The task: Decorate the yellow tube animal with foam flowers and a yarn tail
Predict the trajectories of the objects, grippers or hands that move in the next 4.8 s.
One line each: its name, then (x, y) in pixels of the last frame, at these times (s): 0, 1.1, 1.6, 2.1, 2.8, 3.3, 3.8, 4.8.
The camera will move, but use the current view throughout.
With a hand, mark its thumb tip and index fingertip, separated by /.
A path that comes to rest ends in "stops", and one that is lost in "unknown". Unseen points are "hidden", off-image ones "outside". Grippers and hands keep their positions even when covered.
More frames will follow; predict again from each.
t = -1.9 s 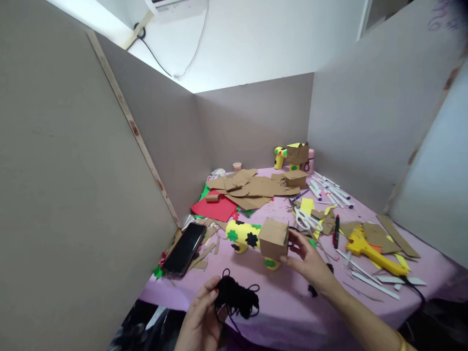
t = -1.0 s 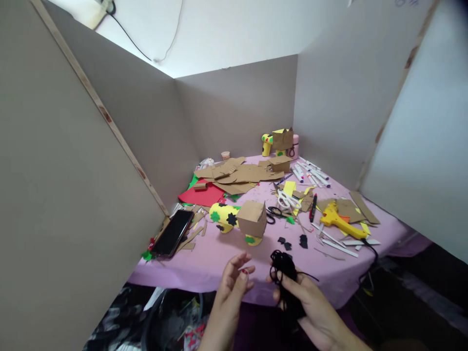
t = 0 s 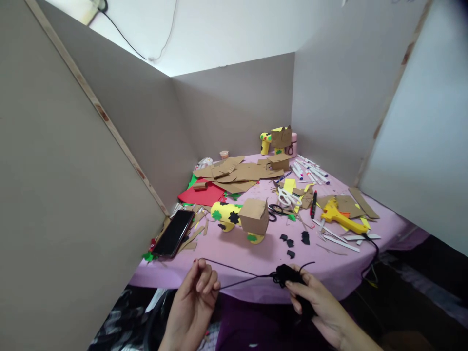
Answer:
black yarn bundle: (292, 283) (280, 286) (269, 305) (314, 252) (296, 231) (294, 226) (315, 211) (306, 211)
black foam scraps: (293, 243) (293, 243) (293, 243) (293, 243) (293, 243) (293, 243) (293, 243) (307, 242)
left hand: (204, 265)/(203, 268) (249, 262)/(254, 266) (257, 263)/(258, 272) (205, 259)/(201, 257) (224, 258)/(220, 263) (224, 245)/(221, 252) unknown
right hand: (284, 281)/(286, 274) (276, 304)/(268, 280) (266, 333)/(249, 287) (308, 232)/(303, 235) (323, 219)/(330, 207) (297, 229)/(293, 225) (314, 203)/(314, 205) (300, 229)/(304, 241)

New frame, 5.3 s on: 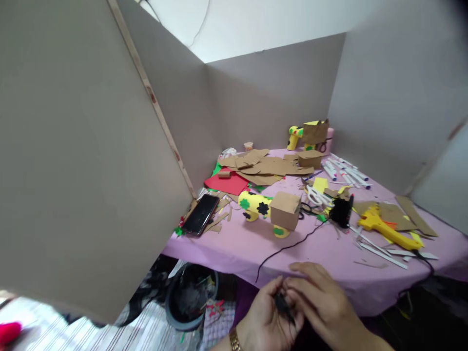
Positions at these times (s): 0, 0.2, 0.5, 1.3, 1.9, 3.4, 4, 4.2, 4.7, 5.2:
black yarn bundle: (341, 212) (341, 212) (341, 212) (348, 198) (344, 211) (344, 211) (344, 211) (345, 212) (341, 215) (339, 218)
black foam scraps: (283, 306) (232, 320) hidden hidden hidden hidden hidden hidden hidden hidden
left hand: (284, 276)/(286, 286) (238, 290)/(239, 295) (182, 274)/(187, 277) (266, 265)/(267, 262) (208, 275)/(204, 271) (195, 247)/(197, 248) (276, 273)/(275, 281) (282, 284)/(278, 293) (288, 323)/(297, 331) (311, 347)/(296, 278)
right hand: (295, 291)/(288, 289) (314, 280)/(308, 277) (333, 251)/(331, 247) (335, 211)/(327, 211) (291, 276)/(288, 284) (325, 265)/(289, 261) (306, 277)/(305, 296) (300, 279)/(294, 284) (305, 299)/(320, 315) (301, 300)/(313, 314)

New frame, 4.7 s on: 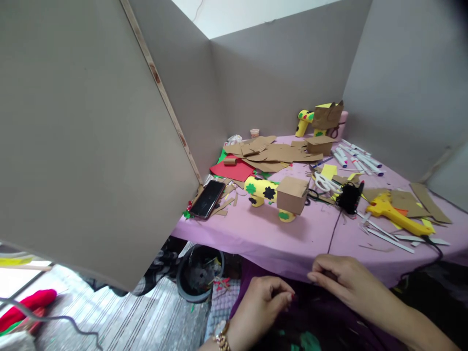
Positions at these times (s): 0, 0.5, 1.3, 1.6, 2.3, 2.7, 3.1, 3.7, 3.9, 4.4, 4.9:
black yarn bundle: (350, 197) (347, 199) (327, 203) (334, 202) (344, 206) (354, 207) (351, 208) stops
left hand: (289, 294)/(298, 300) (311, 312)/(300, 255) (228, 237)/(229, 240) (182, 227)/(180, 230) (233, 243)/(236, 246) (286, 239)/(290, 243) (284, 232)/(286, 231) (272, 233)/(267, 234) (274, 234)/(270, 238) (270, 229)/(265, 233) (263, 227)/(259, 231)
right hand: (308, 274)/(321, 288) (304, 274)/(314, 286) (324, 228)/(326, 236) (328, 215)/(325, 219) (337, 219)/(325, 213) (296, 243)/(285, 259) (294, 247)/(287, 264) (293, 259)/(294, 279) (293, 262)/(293, 284) (294, 266)/(288, 288) (298, 265)/(291, 286)

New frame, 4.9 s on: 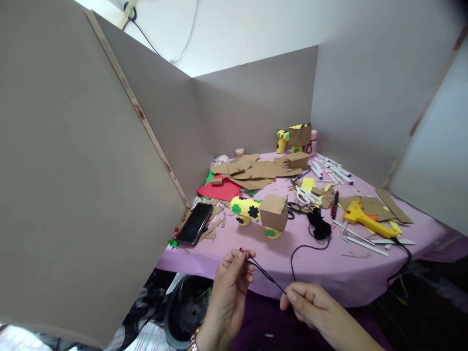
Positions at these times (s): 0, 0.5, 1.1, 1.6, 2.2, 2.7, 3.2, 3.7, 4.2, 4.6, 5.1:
left hand: (247, 251)/(245, 256) (247, 252)/(244, 257) (263, 257)/(261, 267) (255, 261)/(253, 274) (274, 278)/(272, 292) (265, 276)/(262, 291) (259, 280)/(262, 287) (261, 279)/(265, 266) (277, 285)/(284, 297) (283, 279)/(286, 281) (281, 276)/(282, 273)
right hand: (284, 288)/(282, 313) (284, 292)/(277, 293) (273, 285)/(279, 299) (287, 268)/(293, 287) (278, 296)/(269, 294) (289, 268)/(292, 291) (287, 271)/(293, 291) (283, 278)/(289, 298) (286, 273)/(293, 294) (284, 276)/(285, 294) (280, 279)/(284, 298)

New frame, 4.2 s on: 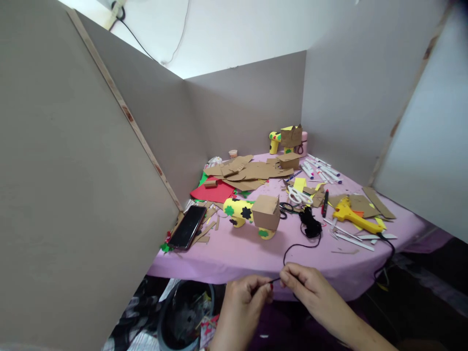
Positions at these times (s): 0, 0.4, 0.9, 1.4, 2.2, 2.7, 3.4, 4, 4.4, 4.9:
left hand: (270, 286)/(276, 297) (275, 280)/(278, 281) (273, 277)/(275, 273) (267, 272)/(270, 274) (246, 269)/(246, 270) (274, 294)/(285, 287) (259, 281)/(260, 289) (272, 285)/(278, 280) (262, 275)/(264, 269) (256, 268)/(259, 273)
right hand: (279, 273)/(286, 293) (276, 277)/(277, 294) (272, 280)/(276, 299) (269, 288)/(270, 307) (280, 275)/(285, 291) (278, 280)/(282, 295) (282, 272)/(287, 287) (279, 273)/(281, 288) (275, 280)/(281, 298) (281, 276)/(284, 290)

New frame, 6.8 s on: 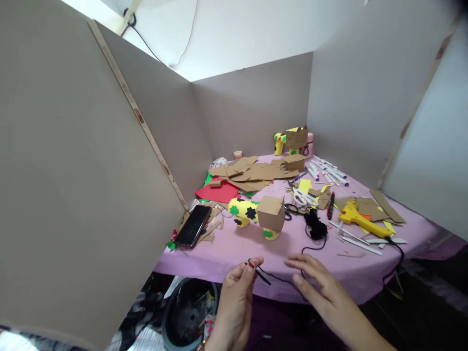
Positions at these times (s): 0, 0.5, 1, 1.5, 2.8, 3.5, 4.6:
left hand: (252, 263)/(256, 264) (267, 269)/(271, 272) (267, 269)/(270, 268) (267, 272)/(263, 276) (266, 282)/(271, 266) (276, 281)/(283, 282) (271, 273)/(275, 279)
right hand: (291, 276)/(284, 272) (275, 271)/(271, 290) (273, 279)/(275, 301) (273, 286)/(277, 310) (282, 268)/(284, 284) (280, 278)/(277, 288) (282, 269)/(276, 274)

